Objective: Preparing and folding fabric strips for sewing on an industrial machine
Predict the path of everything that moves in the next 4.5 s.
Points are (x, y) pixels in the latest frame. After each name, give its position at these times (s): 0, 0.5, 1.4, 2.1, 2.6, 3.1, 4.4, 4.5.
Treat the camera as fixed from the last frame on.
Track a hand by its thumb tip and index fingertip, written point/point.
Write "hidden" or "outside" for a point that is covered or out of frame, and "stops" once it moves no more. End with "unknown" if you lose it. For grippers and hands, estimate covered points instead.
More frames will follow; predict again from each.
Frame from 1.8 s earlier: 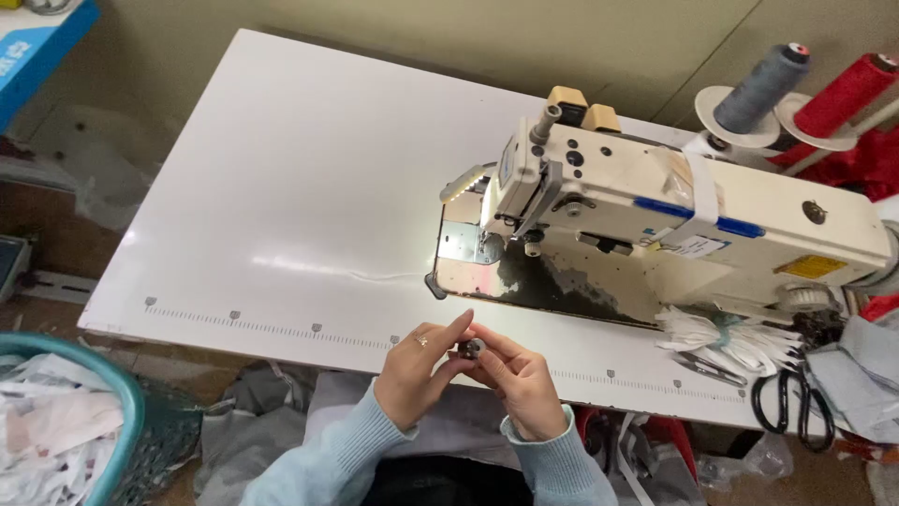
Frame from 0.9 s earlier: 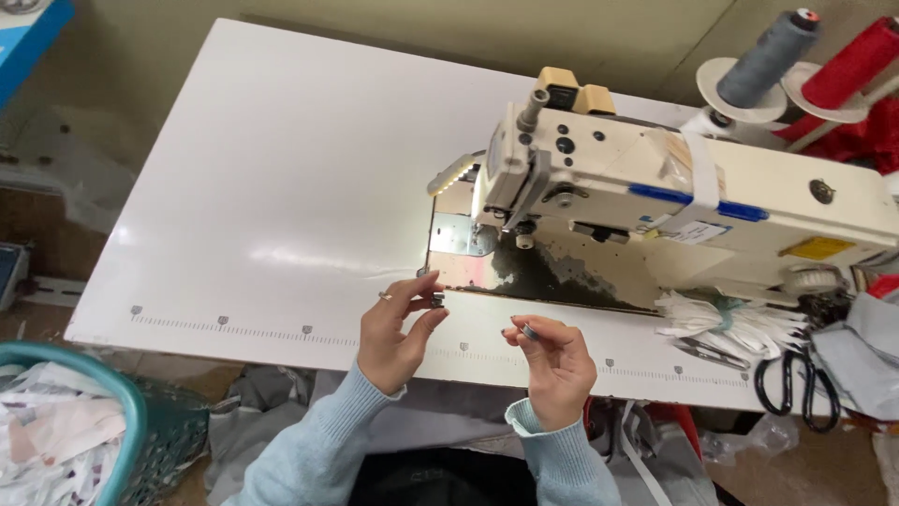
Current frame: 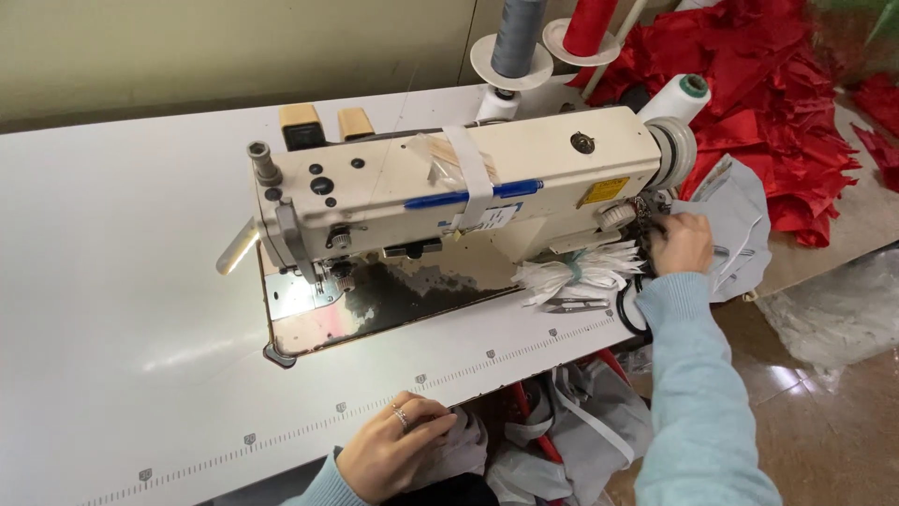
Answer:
bundle of grey fabric strips: (730, 228) (730, 228) (730, 228) (730, 228) (715, 233) (723, 227) (751, 191) (759, 209)
left hand: (434, 430)/(453, 417) (414, 385)/(420, 369) (416, 377)/(420, 359) (415, 375)/(421, 356) (412, 376)/(416, 356) (411, 376)/(416, 356) (414, 369)/(418, 350) (414, 369)/(418, 350)
right hand: (655, 230)/(654, 215) (667, 192)/(671, 187) (695, 197)/(702, 187) (661, 240)/(669, 209) (693, 267)/(690, 257) (662, 258)/(691, 235) (713, 240)/(749, 200) (686, 236)/(692, 206)

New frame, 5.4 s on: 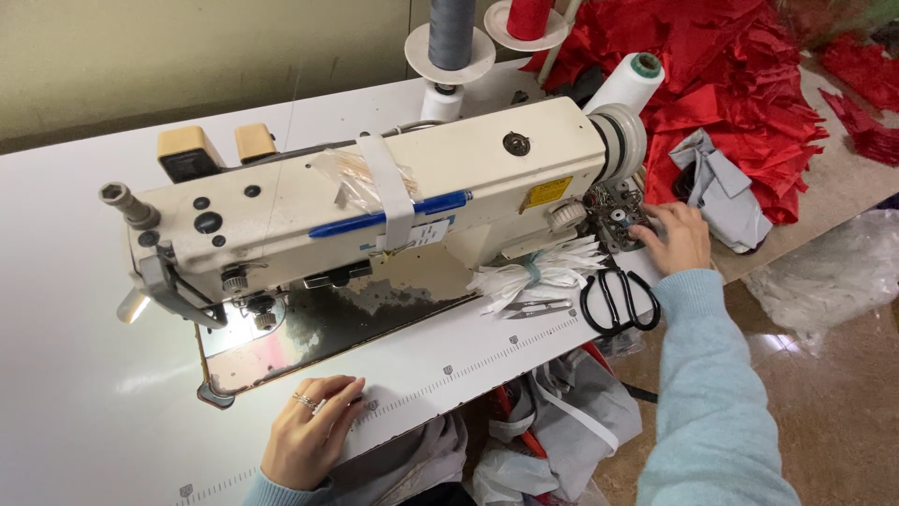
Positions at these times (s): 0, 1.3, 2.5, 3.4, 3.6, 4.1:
left hand: (358, 400)/(362, 382) (382, 377)/(383, 357) stops
right hand: (631, 230)/(645, 206) (604, 205)/(599, 190) (627, 249)/(634, 226) (629, 250)/(628, 232) (658, 235)/(662, 217) (621, 233)/(629, 224)

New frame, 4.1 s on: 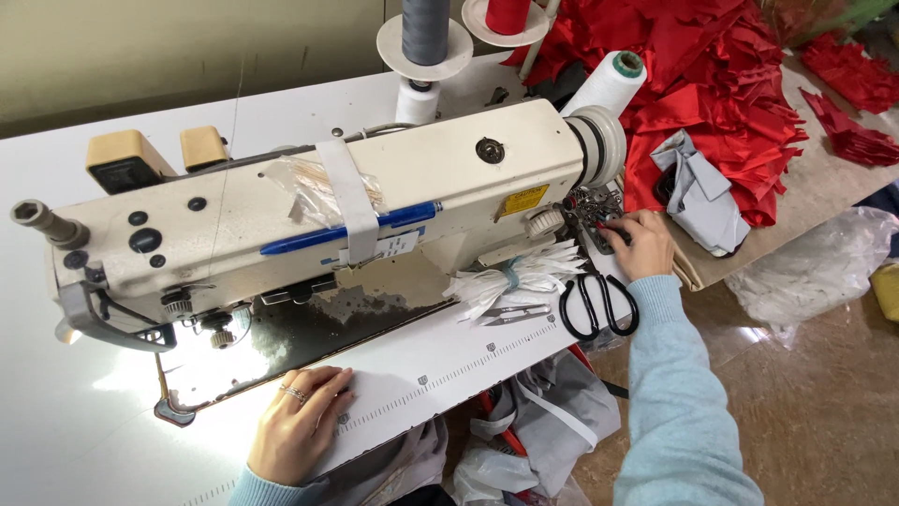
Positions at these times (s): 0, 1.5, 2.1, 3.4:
metal bobbin case: hidden (340, 390) (280, 444) (241, 505)
bobbin with red thread: hidden (368, 423) (284, 442) (244, 503)
left hand: (347, 392)/(348, 371) (341, 399)/(342, 372) (282, 458)/(274, 429) outside/(244, 484)
right hand: (602, 233)/(610, 224) (377, 414)/(375, 395) (290, 463)/(283, 434) (208, 460)/(230, 460)

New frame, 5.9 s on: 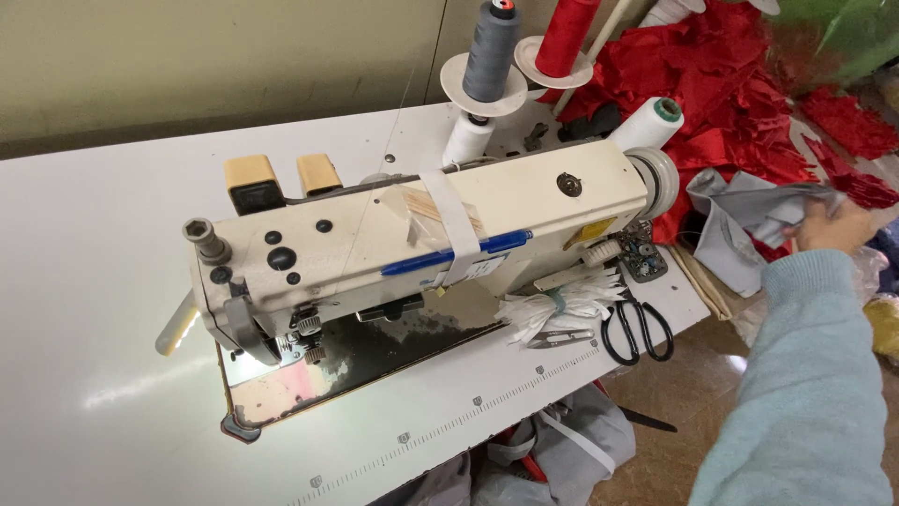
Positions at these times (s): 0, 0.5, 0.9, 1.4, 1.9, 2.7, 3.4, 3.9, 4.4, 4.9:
bundle of grey fabric strips: (751, 221) (750, 252) (374, 417) (303, 425) (298, 418) (404, 359) (360, 404) (408, 323) (359, 363) (418, 319)
right hand: (813, 194)/(805, 210) (838, 253)/(821, 253) (427, 364)/(435, 304) (374, 417)/(378, 381) (426, 380)/(435, 380) (557, 301)/(552, 294) (350, 449)/(356, 392) (492, 327)/(505, 274) (375, 441)/(352, 394) outside

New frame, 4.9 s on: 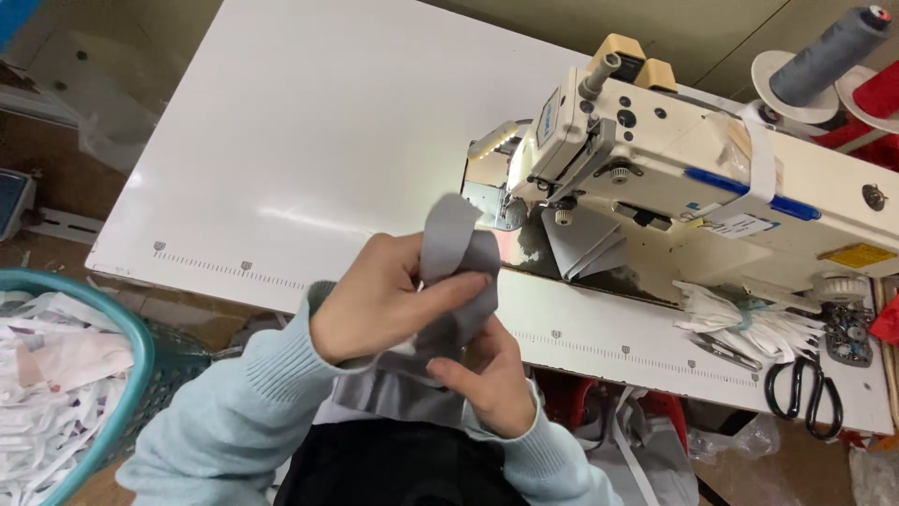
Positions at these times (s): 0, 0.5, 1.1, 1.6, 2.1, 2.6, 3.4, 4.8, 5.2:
long grey fabric strip: (452, 302) (458, 306) (422, 301) (453, 317) (468, 305) (473, 333) (472, 331) (485, 304) (485, 303)
left hand: (474, 281)/(449, 293) (411, 218)/(422, 217) (433, 230)/(436, 226) (488, 257)/(484, 253) (459, 248)/(459, 234) (477, 257)/(458, 242) (473, 263)/(481, 247) (496, 213)/(492, 214) (496, 211)/(491, 212)
right hand: (433, 362)/(448, 307) (503, 332)/(508, 327) (468, 310)/(491, 252) (430, 351)/(439, 331) (458, 380)/(483, 387) (470, 389)/(500, 426) (464, 391)/(478, 423) (475, 371)/(467, 380) (475, 374)/(469, 382)

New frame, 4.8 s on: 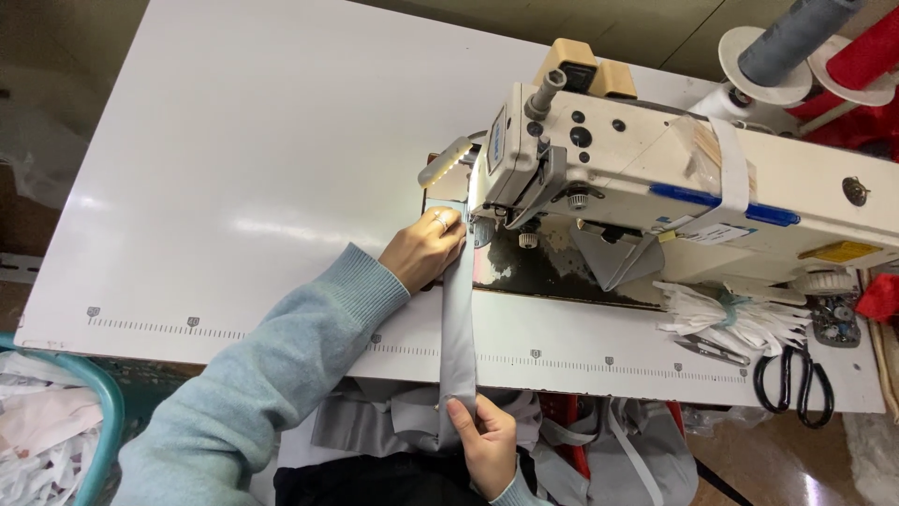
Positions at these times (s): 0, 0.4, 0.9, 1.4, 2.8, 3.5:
long grey fabric strip: (458, 330) (458, 330) (456, 324) (453, 363) (454, 323) (451, 314)
left hand: (461, 232)/(457, 232) (461, 229)/(457, 230) (458, 216)/(461, 207) (417, 420)/(442, 407) (448, 408)/(452, 371) (440, 327)/(452, 305)
right hand: (453, 404)/(447, 412) (453, 408)/(448, 416) (445, 406)/(451, 421) outside (447, 478)/(418, 453) (444, 467)/(427, 434)

